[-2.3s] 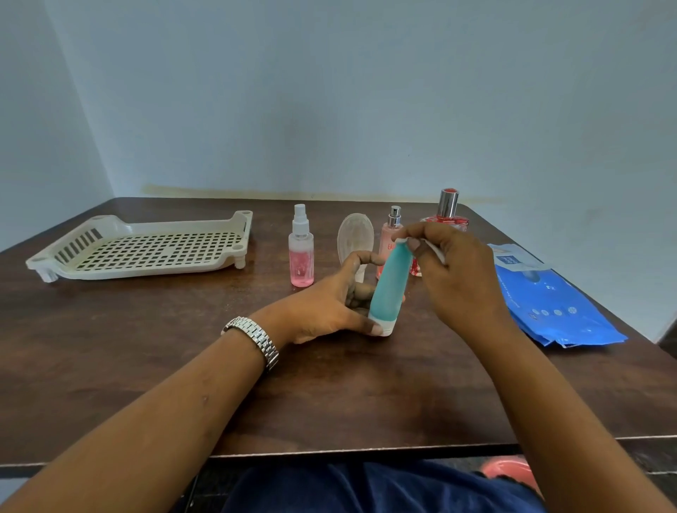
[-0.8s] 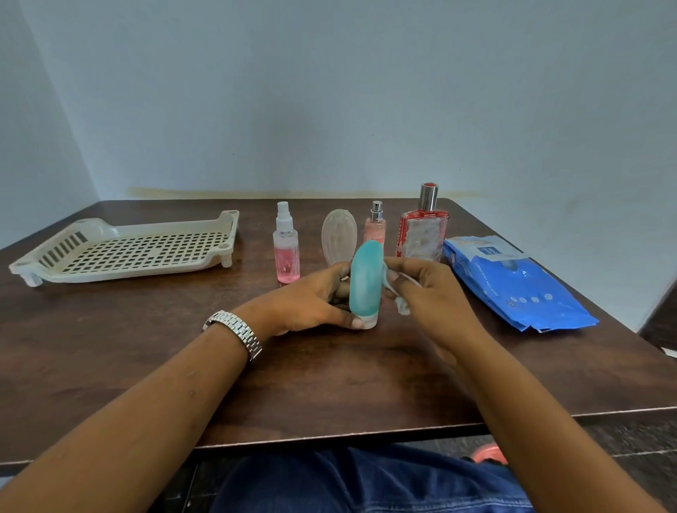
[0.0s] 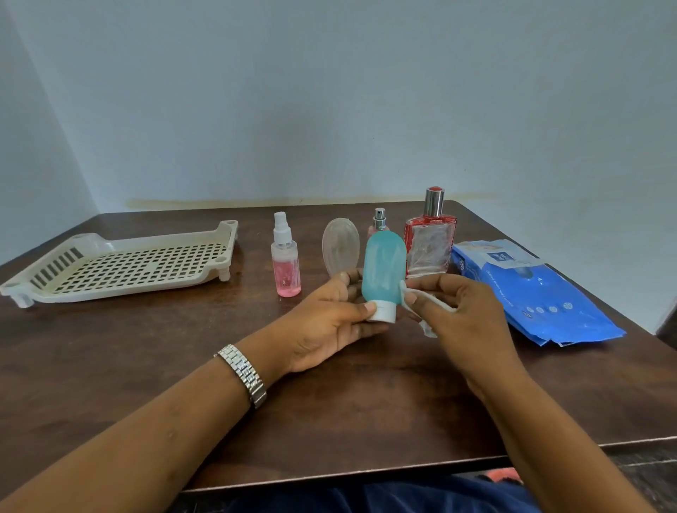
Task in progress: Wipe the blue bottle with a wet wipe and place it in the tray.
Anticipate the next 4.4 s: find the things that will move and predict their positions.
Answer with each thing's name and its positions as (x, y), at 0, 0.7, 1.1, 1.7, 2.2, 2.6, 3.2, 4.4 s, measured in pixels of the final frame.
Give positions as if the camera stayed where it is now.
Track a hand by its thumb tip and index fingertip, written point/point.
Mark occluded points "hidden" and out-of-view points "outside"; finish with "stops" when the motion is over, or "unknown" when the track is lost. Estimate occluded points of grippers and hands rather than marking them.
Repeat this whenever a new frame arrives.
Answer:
blue squeeze bottle with white cap: (384, 275) (380, 290) (378, 290) (378, 290) (384, 290) (388, 289) stops
white wet wipe: (421, 304) (417, 317) (408, 317) (406, 298) (405, 311) (404, 315) (389, 284) (395, 302)
left hand: (375, 310)/(384, 275) (386, 327)/(380, 284) (386, 328)/(382, 285) (387, 325)/(388, 284) (391, 324)/(389, 283) (397, 325)/(397, 284) (405, 324)/(395, 289) (389, 328)/(395, 289)
right hand: (405, 290)/(403, 280) (399, 313)/(392, 296) (392, 315)/(383, 306) (396, 298)/(386, 290) (394, 315)/(382, 306) (389, 313)/(376, 309) (407, 290)/(381, 284) (407, 307)/(390, 303)

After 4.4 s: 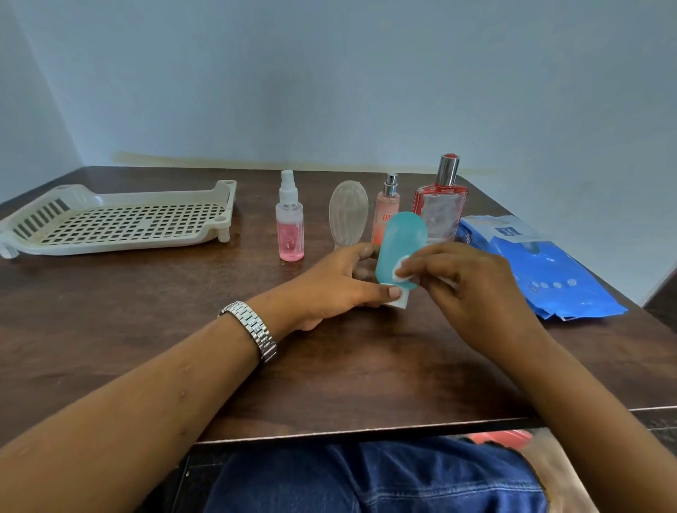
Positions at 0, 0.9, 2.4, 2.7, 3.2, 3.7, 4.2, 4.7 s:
blue squeeze bottle with white cap: (400, 258) (399, 259) (396, 261) (399, 266) (402, 261) (398, 261) (403, 259) (413, 252)
white wet wipe: (405, 270) (419, 230) hidden hidden (383, 253) (386, 248) (398, 213) (415, 228)
left hand: (397, 295)/(404, 257) (394, 293)/(403, 257) (401, 296)/(405, 263) (401, 295)/(403, 278) (401, 296)/(407, 262) (396, 295)/(400, 262) (399, 296)/(407, 256) (385, 300)/(381, 238)
right hand: (416, 275)/(400, 271) (429, 235)/(414, 222) (403, 235)/(378, 208) (406, 289)/(374, 248) (427, 275)/(381, 242) (421, 277)/(388, 249) (426, 242)/(401, 215) (405, 309)/(399, 290)

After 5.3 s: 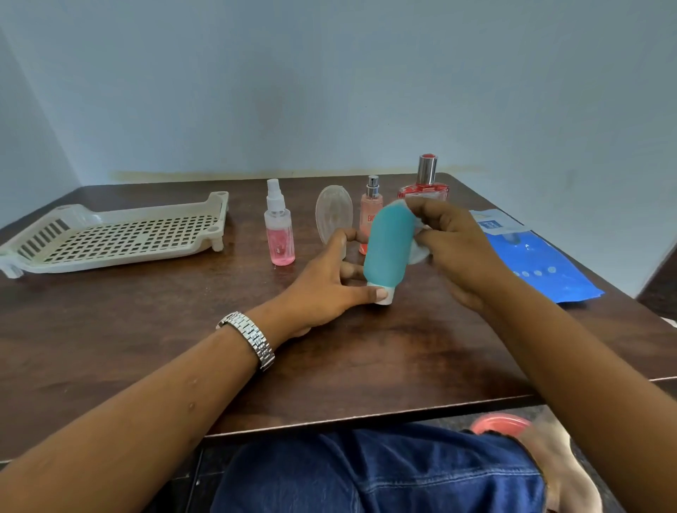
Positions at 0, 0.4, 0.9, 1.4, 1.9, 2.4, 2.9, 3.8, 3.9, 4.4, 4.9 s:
blue squeeze bottle with white cap: (388, 252) (374, 247) (358, 230) (373, 240) (373, 240) (369, 240) (384, 245) (365, 234) (370, 240) (382, 261) (381, 264)
white wet wipe: (417, 243) (405, 244) (383, 239) (365, 199) (374, 227) (353, 236) (382, 199) (420, 239) (424, 234) (422, 226) (429, 235)
left hand: (385, 292)/(373, 238) (378, 285)/(364, 225) (369, 261)/(354, 215) (373, 273)/(371, 227) (375, 272)/(372, 227) (373, 272)/(367, 221) (381, 278)/(376, 223) (365, 242)/(335, 210) (377, 253)/(342, 219) (398, 288)/(379, 264) (399, 290)/(371, 248)
right hand: (413, 237)/(387, 208) (371, 242)/(371, 218) (385, 257)/(377, 218) (388, 214)/(366, 192) (403, 235)/(376, 221) (378, 252)/(354, 232) (407, 214)/(381, 194) (394, 245)/(396, 214) (404, 243)/(404, 213) (408, 234)/(409, 210) (406, 235)/(410, 220)

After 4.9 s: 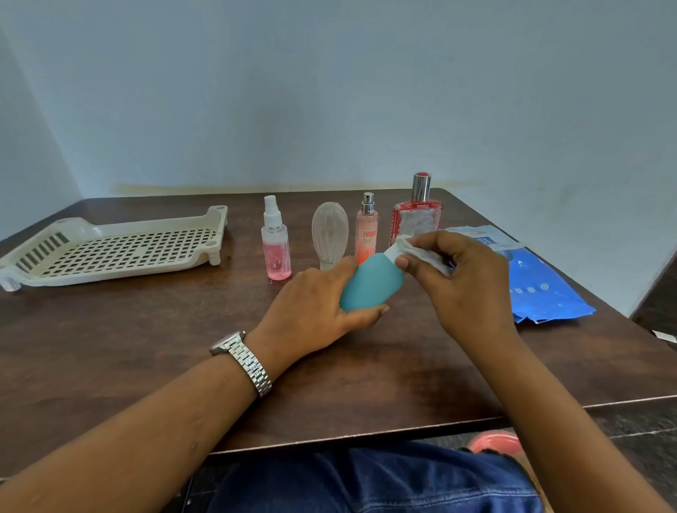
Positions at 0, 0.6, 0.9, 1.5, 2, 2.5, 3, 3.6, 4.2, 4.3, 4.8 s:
blue squeeze bottle with white cap: (374, 280) (373, 281) (376, 279) (368, 275) (350, 249) (352, 247) (345, 251) (349, 259) (364, 249) (367, 248) (369, 261)
white wet wipe: (421, 253) (419, 255) (415, 247) (412, 264) (357, 261) (356, 237) (354, 263) (377, 249) (399, 239) (401, 239) (391, 256)
left hand: (392, 306)/(366, 264) (390, 304)/(361, 265) (391, 301)/(357, 262) (382, 291)/(349, 255) (352, 238)/(365, 279) (351, 235)/(375, 276) (334, 236)/(379, 270) (345, 237)/(376, 279) (351, 231)/(381, 259) (352, 247)/(373, 246) (361, 249)/(356, 227)
right hand: (399, 253)/(403, 238) (397, 250)/(401, 241) (398, 252)/(389, 252) (392, 252)/(398, 269) (368, 283)/(352, 238) (368, 236)/(360, 224) (356, 273)/(339, 244) (371, 257)/(358, 239) (368, 255)/(381, 219) (368, 250)/(381, 221) (373, 262)/(383, 251)

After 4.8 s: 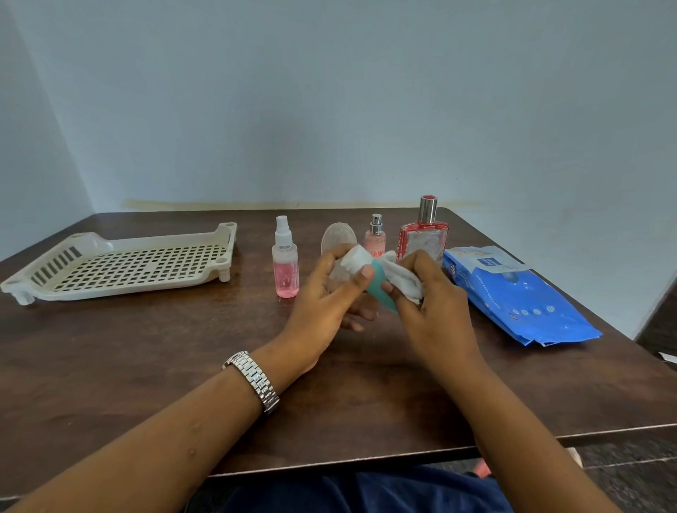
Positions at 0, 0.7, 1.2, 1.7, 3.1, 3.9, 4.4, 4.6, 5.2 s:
blue squeeze bottle with white cap: (379, 282) (370, 295) (388, 281) (408, 281) (384, 263) (312, 223) (116, 251) (44, 249) (67, 249)
white wet wipe: (401, 277) (371, 277) (425, 259) (452, 265) (380, 247) (343, 278) (210, 298) (174, 306) (157, 306)
left hand: (372, 271)/(366, 249) (359, 268)/(360, 286) (347, 266)/(360, 276) (381, 285)/(379, 291) (370, 273)/(386, 301) (296, 249)/(318, 250) (141, 256)/(121, 229) (73, 251)/(47, 234) (81, 255)/(67, 234)
right hand: (383, 282)/(393, 272) (384, 292)/(371, 266) (429, 268)/(423, 250) (448, 268)/(440, 256) (396, 270)/(378, 251) (321, 235)/(317, 231) (182, 271)/(182, 270) (154, 273)/(158, 284) (128, 286)/(139, 291)

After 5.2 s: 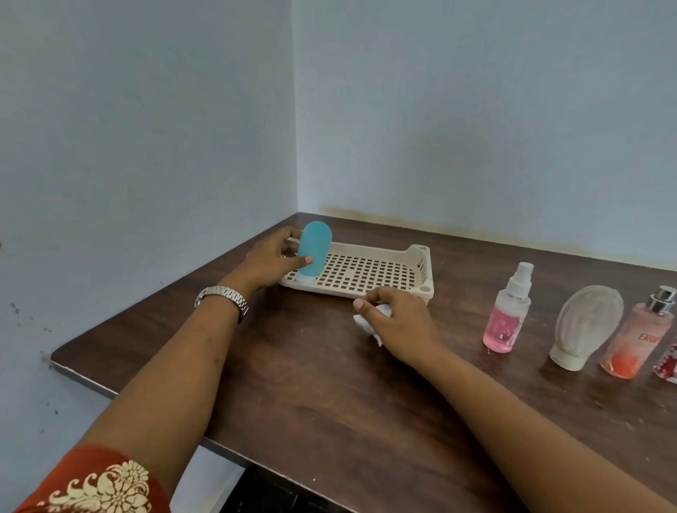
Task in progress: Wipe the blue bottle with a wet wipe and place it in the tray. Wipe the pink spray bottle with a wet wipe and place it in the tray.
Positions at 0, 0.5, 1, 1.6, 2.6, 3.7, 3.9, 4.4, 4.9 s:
blue squeeze bottle with white cap: (313, 252) (295, 250) (288, 249) (287, 250) (323, 254) stops
white wet wipe: (371, 322) (380, 320) (381, 321) (380, 322) (609, 357) (624, 344) (600, 342) (600, 334) (609, 331)
pink spray bottle with white nozzle: (509, 311) (509, 311) (509, 311) (509, 311) (510, 311) (569, 367) (576, 368) (573, 366) (561, 357)
left hand: (312, 255)/(304, 235) (293, 255)/(285, 235) (286, 256)/(278, 233) (287, 260)/(278, 225) (525, 291)/(529, 280) (588, 345)/(593, 338) (586, 351)/(610, 348) (590, 347)/(602, 342) (575, 335)/(583, 329)
right hand: (353, 296)/(358, 302) (363, 298)/(369, 305) (366, 301)/(371, 305) (364, 306)/(370, 311) (585, 354)/(585, 348) (653, 318)/(625, 295) (602, 339)/(609, 299) (603, 329)/(603, 302) (596, 332)/(604, 317)

